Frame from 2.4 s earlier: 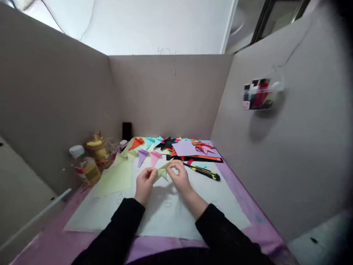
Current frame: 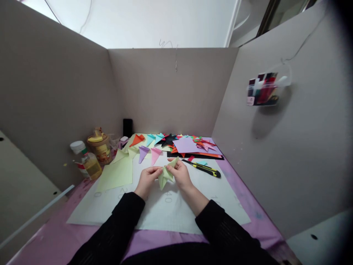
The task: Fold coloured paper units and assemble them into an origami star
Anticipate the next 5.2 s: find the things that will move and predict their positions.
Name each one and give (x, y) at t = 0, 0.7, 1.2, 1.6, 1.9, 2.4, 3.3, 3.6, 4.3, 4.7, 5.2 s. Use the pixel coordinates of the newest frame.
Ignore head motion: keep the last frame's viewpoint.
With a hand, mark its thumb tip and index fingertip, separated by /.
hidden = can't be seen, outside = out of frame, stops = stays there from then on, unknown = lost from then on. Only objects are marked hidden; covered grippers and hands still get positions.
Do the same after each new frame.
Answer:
light green folded origami unit: (165, 174) (167, 175) (166, 174) (167, 169) (163, 166) (166, 171) (170, 171) (166, 169) (169, 177) (168, 176) (167, 164)
left hand: (163, 170)/(164, 169) (164, 171)/(163, 169) (164, 171)/(162, 169) (162, 170)/(160, 167) (158, 167)/(156, 164) (162, 170)/(160, 168) (163, 171)/(162, 173) (161, 169)/(160, 174) (165, 173)/(165, 176) (163, 174)/(163, 177) (152, 164)/(152, 164)
right hand: (167, 166)/(169, 160) (167, 165)/(169, 161) (166, 166)/(168, 160) (162, 174)/(166, 163) (167, 171)/(171, 161) (163, 172)/(166, 163) (166, 172)/(170, 163) (166, 172)/(170, 164) (165, 170)/(169, 161) (183, 156)/(185, 150) (173, 164)/(172, 165)

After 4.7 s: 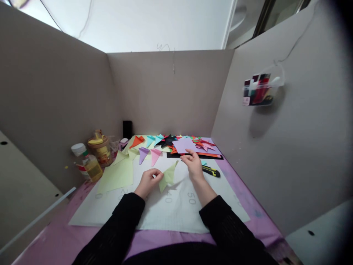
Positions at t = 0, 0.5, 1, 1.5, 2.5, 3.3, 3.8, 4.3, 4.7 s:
light green folded origami unit: (168, 177) (166, 165) (164, 178) (175, 163) (169, 138) stops
light green square paper sheet: (117, 175) (117, 175) (117, 175) (117, 175) (117, 175) (154, 170) (158, 174) (157, 172) (161, 171)
left hand: (163, 174)/(163, 177) (152, 164)/(152, 165) (162, 172)/(162, 172) (153, 167)/(155, 167) (151, 181)/(151, 185) (142, 178)/(140, 171) (149, 172)/(147, 167) unknown
right hand: (182, 156)/(184, 151) (172, 164)/(172, 166) (165, 170)/(167, 173) (179, 158)/(181, 162) (166, 159)/(165, 160) (165, 180)/(164, 165) (171, 173)/(170, 164) (172, 174)/(169, 173) (173, 167)/(178, 170)

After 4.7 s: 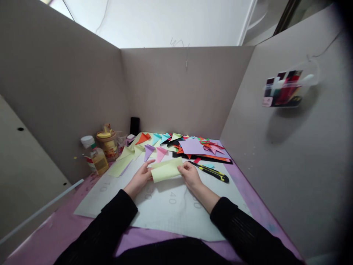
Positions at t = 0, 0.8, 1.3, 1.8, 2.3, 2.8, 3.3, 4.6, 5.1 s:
light green square paper sheet: (166, 170) (172, 164) (171, 163) (172, 162) (171, 163) (172, 164) stops
left hand: (156, 169)/(156, 163) (165, 163)/(157, 167) (162, 163)/(156, 166) stops
right hand: (178, 166)/(183, 170) (183, 161)/(189, 166) (182, 162)/(184, 159) (183, 161)/(185, 163) stops

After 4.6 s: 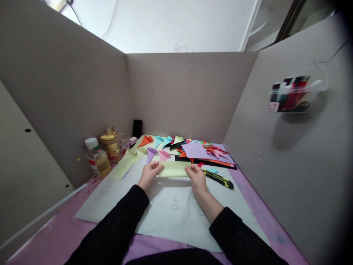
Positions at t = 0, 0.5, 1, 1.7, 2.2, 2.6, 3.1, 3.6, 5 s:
light green square paper sheet: (174, 169) (174, 169) (174, 169) (174, 169) (174, 171) (174, 171) (170, 174) (168, 180) (171, 180)
left hand: (165, 166)/(164, 164) (164, 165)/(164, 165) (164, 165)/(164, 165) (164, 165)/(163, 165) (163, 166)/(162, 167) (163, 165)/(163, 167) (162, 169)/(158, 172) (156, 176)/(155, 177) unknown
right hand: (186, 167)/(188, 168) (186, 167)/(188, 168) (186, 167)/(187, 168) (187, 166)/(188, 169) (186, 166)/(189, 172) (186, 166)/(188, 172) (183, 170)/(186, 175) (182, 177)/(182, 177) (171, 193)/(168, 190)

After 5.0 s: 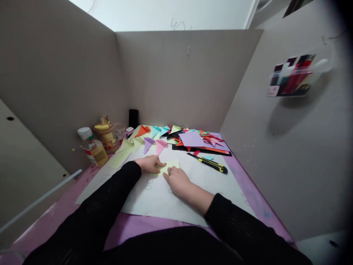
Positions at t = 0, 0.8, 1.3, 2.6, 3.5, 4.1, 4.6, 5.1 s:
light green square paper sheet: (168, 167) (168, 168) (165, 167) (162, 162) (163, 167) stops
right hand: (168, 179)/(165, 176) (157, 188)/(157, 173) (178, 169)/(178, 162) (169, 174)/(166, 176) (172, 169)/(172, 171) (171, 166)/(172, 168) stops

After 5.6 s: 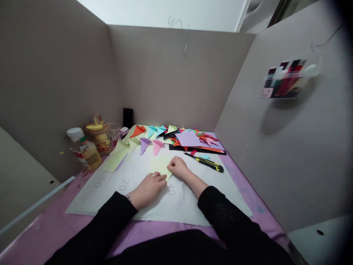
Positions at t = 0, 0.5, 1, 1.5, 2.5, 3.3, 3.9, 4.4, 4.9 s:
left hand: (162, 185)/(164, 189) (161, 186)/(167, 186) (161, 186)/(164, 188) (149, 180)/(157, 181) (161, 172)/(158, 173) (159, 170)/(158, 172) (159, 169)/(158, 172) (155, 168)/(150, 165) (165, 200)/(169, 184)
right hand: (169, 166)/(170, 169) (174, 183)/(164, 184) (181, 172)/(174, 167) (174, 181)/(166, 179) (173, 183)/(164, 181) (170, 187)/(164, 187) (170, 188)/(163, 189) (169, 191)/(163, 192) (167, 191)/(165, 191)

